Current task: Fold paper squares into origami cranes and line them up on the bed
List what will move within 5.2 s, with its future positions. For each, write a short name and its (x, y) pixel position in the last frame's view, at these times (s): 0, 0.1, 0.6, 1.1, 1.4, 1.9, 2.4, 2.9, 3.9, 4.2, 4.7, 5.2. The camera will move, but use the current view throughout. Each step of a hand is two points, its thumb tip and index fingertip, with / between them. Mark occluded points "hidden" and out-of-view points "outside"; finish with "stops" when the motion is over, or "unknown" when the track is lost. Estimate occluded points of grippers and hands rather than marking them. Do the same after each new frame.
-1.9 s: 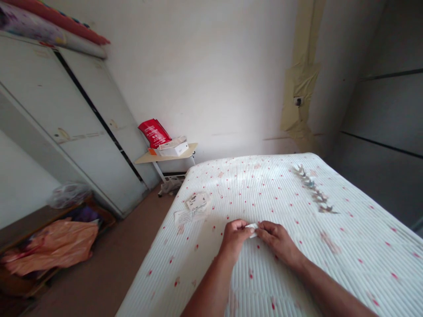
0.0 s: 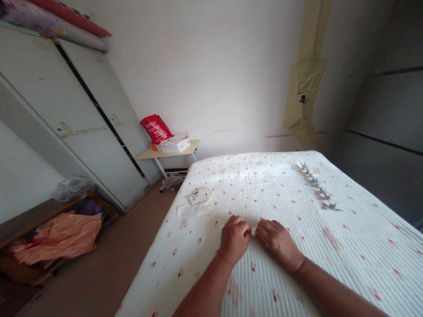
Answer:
left hand: (245, 232)/(250, 235) (245, 236)/(250, 239) (248, 239)/(252, 242) (246, 237)/(252, 238) (245, 239)/(252, 240) (245, 242)/(252, 244) (246, 242)/(252, 244) (246, 244)/(252, 244) (246, 245)/(252, 243) (246, 245)/(253, 243) (247, 243)/(253, 243) (258, 251)/(251, 243)
right hand: (259, 231)/(259, 238) (258, 232)/(259, 241) (258, 238)/(258, 243) (259, 234)/(259, 242) (259, 235)/(258, 243) (259, 233)/(258, 241) (258, 232)/(258, 239) (259, 231)/(259, 236) (265, 229)/(260, 231) (262, 234)/(259, 232) (264, 231)/(249, 225) (265, 234)/(259, 241)

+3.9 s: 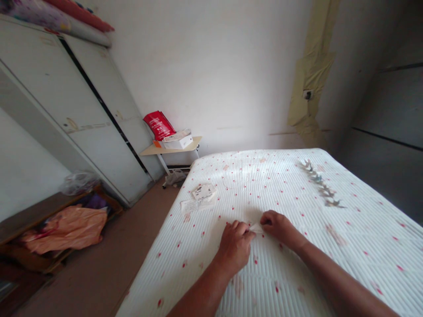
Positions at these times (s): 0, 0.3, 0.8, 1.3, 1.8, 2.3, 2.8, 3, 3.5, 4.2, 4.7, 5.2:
left hand: (249, 240)/(255, 238) (249, 240)/(255, 238) (249, 238)/(255, 238) (260, 245)/(254, 238) (252, 238)/(255, 236) (250, 241)/(254, 241) (250, 238)/(254, 241) (251, 238)/(254, 241) (248, 236)/(254, 239) (247, 239)/(254, 239) (248, 244)/(255, 243) (247, 244)/(255, 243)
right hand: (268, 224)/(263, 227) (264, 229)/(261, 227) (267, 227)/(252, 221) (267, 229)/(261, 236) (264, 237)/(256, 237) (260, 238)/(258, 241) (261, 233)/(260, 240) (262, 232)/(261, 239) (262, 232)/(261, 238) (262, 230)/(261, 236) (264, 231)/(262, 235) (263, 233)/(261, 233)

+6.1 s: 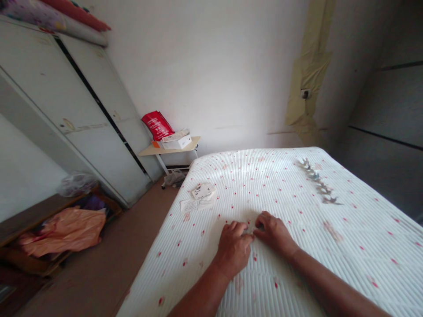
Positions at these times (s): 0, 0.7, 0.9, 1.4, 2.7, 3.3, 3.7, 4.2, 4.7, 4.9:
left hand: (246, 243)/(253, 241) (249, 237)/(250, 236) (250, 235)/(250, 235) (245, 236)/(250, 236) stops

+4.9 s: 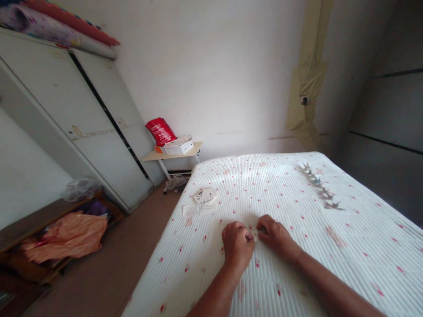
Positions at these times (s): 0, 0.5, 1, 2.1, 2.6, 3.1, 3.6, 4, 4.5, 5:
right hand: (263, 233)/(260, 232) (263, 230)/(260, 232) (260, 226)/(258, 230) (261, 234)/(255, 237) (256, 242)/(259, 242) (254, 242)/(255, 243) (256, 239)/(256, 243) (255, 233)/(256, 241) (256, 232)/(256, 239) (256, 233)/(254, 236)

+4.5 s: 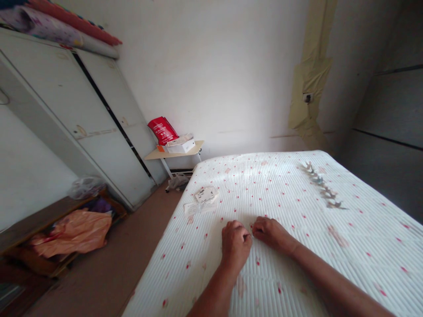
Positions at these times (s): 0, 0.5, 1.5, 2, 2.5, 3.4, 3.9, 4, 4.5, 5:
right hand: (257, 230)/(257, 237) (257, 231)/(256, 234) (257, 232)/(255, 229) (261, 231)/(257, 230) (260, 232)/(255, 229) (259, 232)/(256, 229) (260, 231)/(256, 230) (261, 231)/(256, 230) (262, 234)/(256, 234) (261, 233)/(257, 237)

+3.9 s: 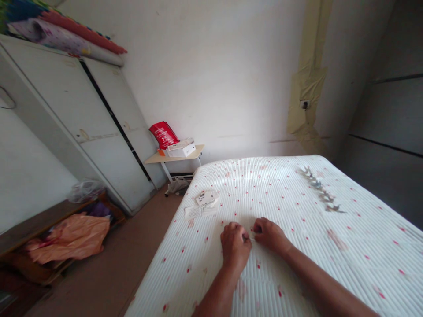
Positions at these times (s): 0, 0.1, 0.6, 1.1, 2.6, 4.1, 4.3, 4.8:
left hand: (245, 240)/(247, 239) (245, 240)/(247, 239) (247, 243)/(249, 238) (247, 243)/(251, 239) (245, 234)/(245, 225) (246, 237)/(247, 235) (247, 237)/(250, 234) (247, 232)/(246, 229)

